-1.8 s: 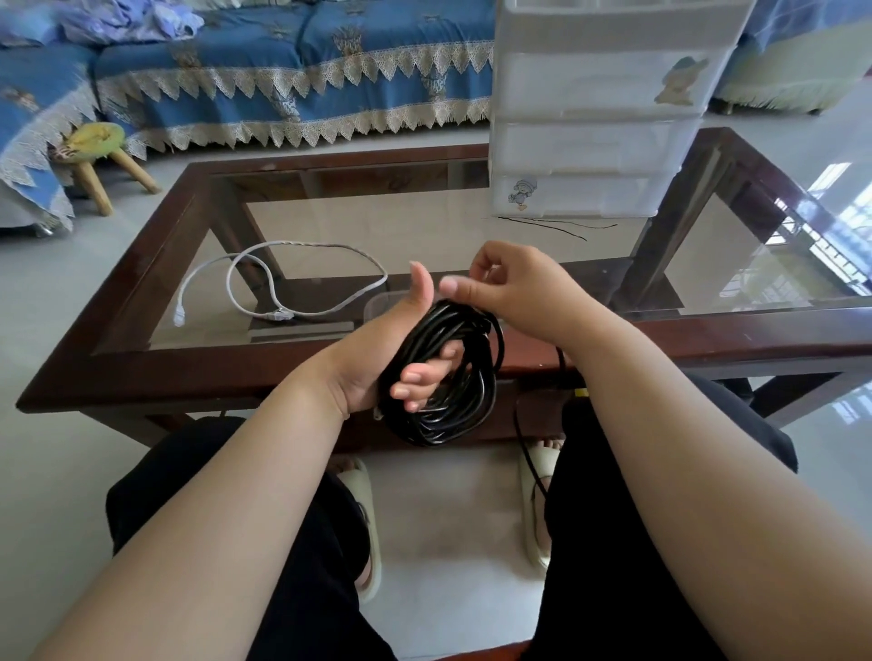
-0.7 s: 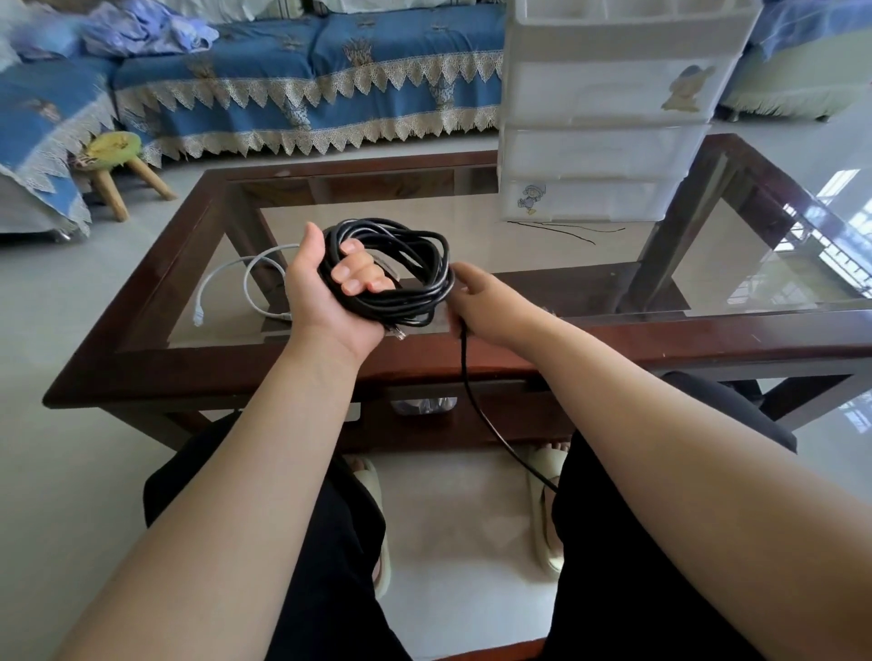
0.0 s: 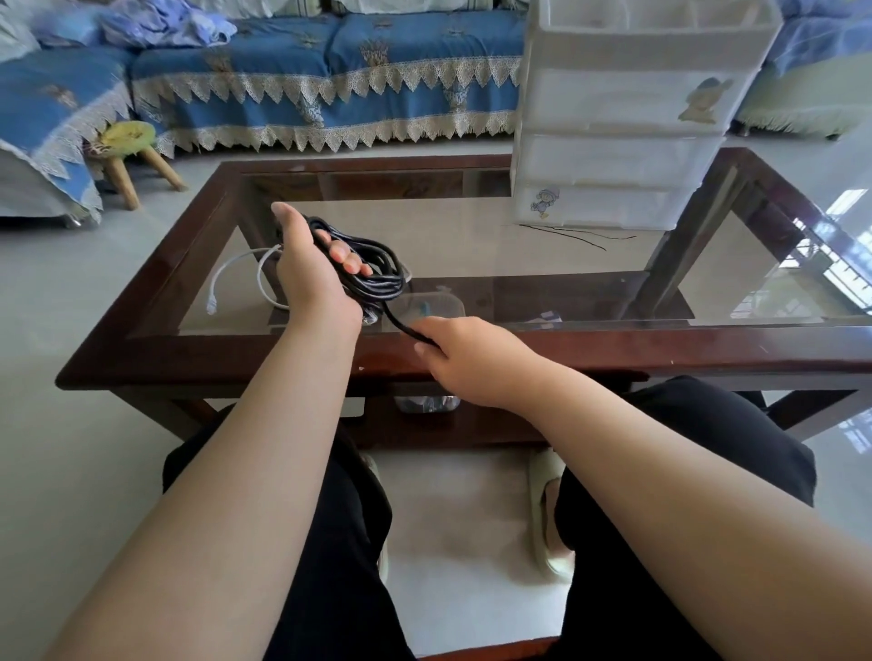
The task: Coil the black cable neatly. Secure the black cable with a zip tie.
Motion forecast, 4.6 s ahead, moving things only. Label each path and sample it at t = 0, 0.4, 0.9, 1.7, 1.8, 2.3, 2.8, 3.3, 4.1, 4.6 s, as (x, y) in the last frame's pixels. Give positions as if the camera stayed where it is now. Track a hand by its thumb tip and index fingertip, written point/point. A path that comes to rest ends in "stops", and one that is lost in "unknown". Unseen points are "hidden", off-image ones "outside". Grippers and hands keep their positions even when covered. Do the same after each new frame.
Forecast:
black network cable: (361, 268) (393, 292) (450, 351) (446, 325) (442, 323) (443, 309) (459, 275) (470, 252) (469, 252) (471, 243)
left hand: (278, 202)/(328, 241) (339, 201)/(386, 262) (416, 232)/(467, 314) (439, 257)/(427, 300) (435, 253)/(425, 295) (442, 248)/(426, 281) (460, 203)/(457, 252) (462, 240)/(467, 248) (459, 242)/(456, 256) (455, 240)/(450, 250)
right hand: (419, 338)/(411, 335) (400, 347)/(433, 349) (416, 308)/(444, 297) (447, 241)/(435, 277) (440, 274)/(430, 282) (448, 294)/(452, 288) (467, 253)/(469, 248) (483, 231)/(489, 229) (483, 240)/(489, 240) (532, 184)/(518, 212)

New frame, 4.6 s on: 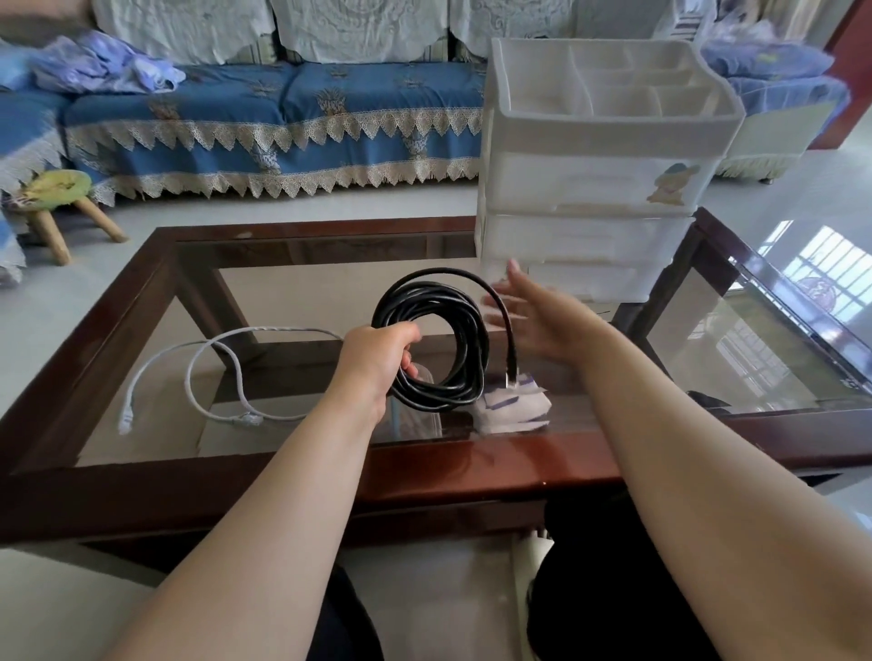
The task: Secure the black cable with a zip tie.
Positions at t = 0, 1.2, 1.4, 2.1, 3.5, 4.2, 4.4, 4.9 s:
black network cable: (436, 343) (434, 395) (438, 404) (425, 403) (444, 454) (447, 435) (446, 431) (441, 443)
thin black twist tie: hidden (381, 328) (402, 323) (402, 324) (414, 380) (405, 354) (398, 351) (393, 374)
left hand: (417, 340)/(412, 353) (446, 361)/(424, 376) (448, 356)/(432, 381) (438, 334)/(412, 380) (453, 383)/(436, 422) (434, 352)/(440, 370) (420, 338)/(432, 372) (426, 369)/(421, 375)
right hand: (500, 273)/(486, 297) (417, 351)/(431, 363) (431, 343)/(441, 354) (408, 380)/(431, 313) (418, 411)/(411, 387) (411, 391)/(407, 327) (415, 393)/(402, 328) (413, 414)/(390, 323)

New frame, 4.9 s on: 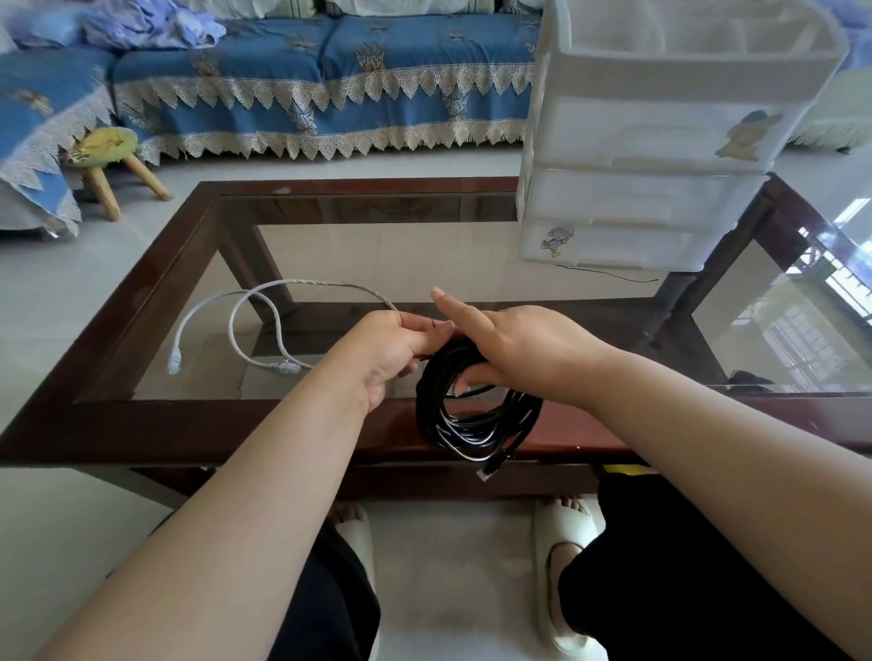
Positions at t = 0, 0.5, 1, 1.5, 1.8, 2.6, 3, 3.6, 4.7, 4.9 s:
black network cable: (478, 402) (478, 403) (478, 413) (477, 419) (479, 424) (497, 467) (504, 482) (523, 342) hidden hidden
thin black twist tie: (435, 326) (425, 358) (424, 370) (419, 370) (418, 375) (424, 409) (427, 428) hidden (468, 311) (455, 307)
left hand: (465, 326)/(460, 333) (458, 326)/(450, 338) (434, 325)/(428, 333) (454, 338)/(448, 328) (449, 356)/(451, 333) (449, 379)/(463, 370) (468, 395)/(465, 415) (461, 300)/(466, 304) (453, 306)/(446, 304) (433, 296)/(425, 292)
right hand: (450, 371)/(431, 277) (448, 375)/(419, 276) (445, 384)/(416, 279) (444, 395)/(419, 279) (444, 406)/(423, 284) (453, 443)/(428, 320) (468, 429)/(443, 331) (487, 326)/(494, 371) unknown

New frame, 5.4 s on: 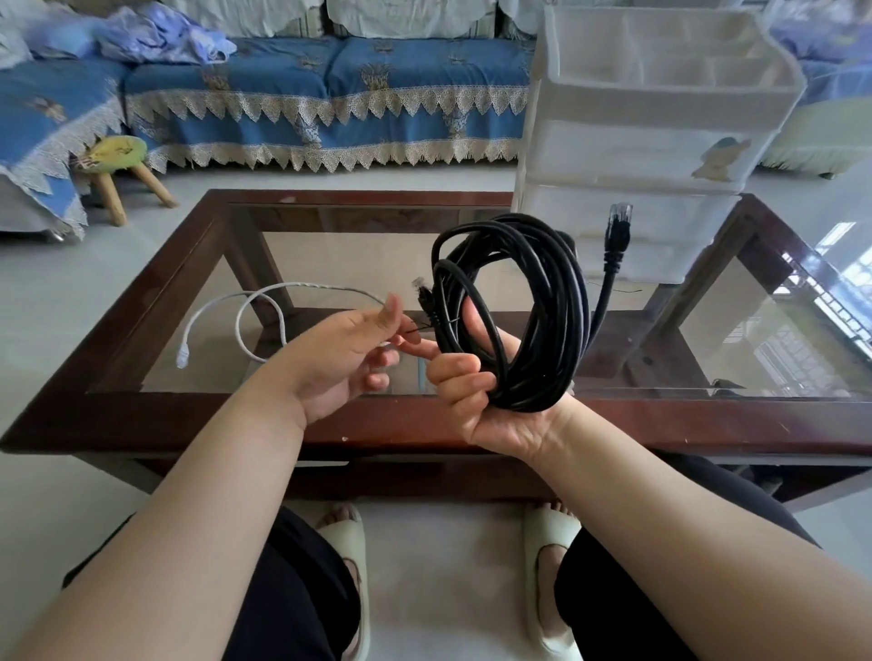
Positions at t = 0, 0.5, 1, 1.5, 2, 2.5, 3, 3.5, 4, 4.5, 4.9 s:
black network cable: (514, 312) (489, 320) (491, 319) (493, 318) (483, 323) (513, 310) (483, 310) (460, 309) (436, 312) (443, 424) (477, 377)
thin black twist tie: (439, 324) (431, 340) (447, 325) (439, 336) (432, 341) (458, 328) hidden hidden hidden hidden hidden
left hand: (409, 303)/(421, 339) (425, 349)/(429, 359) (413, 317)/(410, 331) (420, 330)/(424, 370) (428, 346)/(429, 358) (429, 337)/(433, 336) (442, 321)/(474, 330) (468, 315)/(470, 315) (429, 320)/(428, 321) (451, 380)/(448, 388) (478, 369)/(473, 362)
right hand: (458, 305)/(414, 344) (442, 319)/(407, 357) unknown

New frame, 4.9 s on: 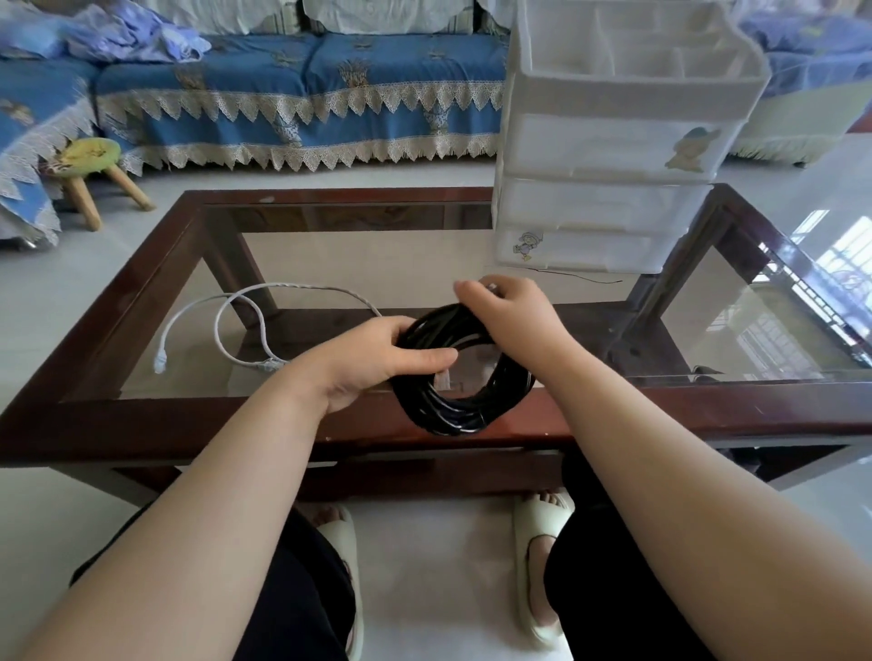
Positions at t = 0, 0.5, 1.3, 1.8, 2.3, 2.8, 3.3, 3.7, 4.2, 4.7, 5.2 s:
black network cable: (461, 369) (457, 369) (455, 393) (455, 386) (465, 390) (458, 383) (456, 383) (453, 374) (450, 383) (448, 387) (431, 412)
thin black twist tie: hidden hidden (465, 432) (469, 422) (481, 433) (475, 426) (477, 426) (481, 417) (476, 420) (469, 427) (450, 443)
thin black twist tie: (575, 275) (575, 275) (575, 275) (575, 275) (575, 275) (575, 275) (552, 268) (514, 227) (439, 303) (443, 316) (437, 310)
left hand: (461, 361)/(456, 355) (458, 360)/(452, 353) (453, 381)/(451, 373) (435, 358)/(443, 353) (439, 360)/(438, 379) (428, 361)/(431, 365) (429, 362)/(436, 361) (429, 355)/(437, 351) (463, 349)/(446, 354) (438, 301)/(429, 355) (462, 335)/(451, 360)
right hand: (459, 284)/(482, 313) (466, 282)/(474, 261) (450, 334)/(453, 328) (449, 327)/(450, 328) (447, 357)/(428, 321) (572, 290)/(597, 280) (570, 288)/(594, 279) (526, 270)/(520, 284) (451, 325)/(454, 350) (448, 331)/(455, 348) (439, 388)/(435, 346)

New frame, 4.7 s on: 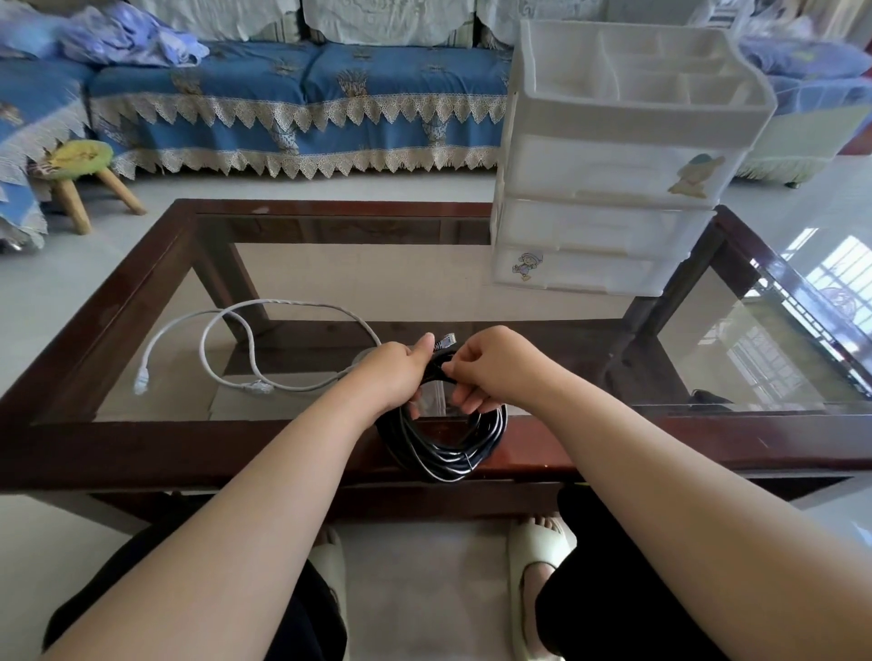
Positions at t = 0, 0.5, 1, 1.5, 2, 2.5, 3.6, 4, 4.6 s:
black network cable: (443, 418) (424, 446) (424, 448) (435, 451) (437, 444) (439, 408) (438, 420) (445, 449) (456, 484)
thin black twist tie: (465, 462) (444, 480) (422, 499) (435, 501) (441, 493) hidden hidden hidden hidden
thin black twist tie: (443, 368) (434, 358) (438, 360) (438, 360) hidden hidden (411, 341) (421, 369) hidden
left hand: (433, 328)/(424, 384) (458, 365)/(446, 390) (454, 373)/(430, 398) (458, 362)/(434, 400) (441, 354)/(447, 393) (449, 339)/(463, 366) (422, 342)/(423, 358) (427, 359)/(408, 375) (422, 397)/(406, 409)
right hand: (443, 360)/(450, 379) (433, 422)/(430, 374) (418, 419)/(445, 396) (437, 406)/(458, 400) (432, 387)/(443, 373) (451, 366)/(466, 357) (411, 365)/(397, 278) (424, 397)/(407, 296) (429, 440)/(393, 333)

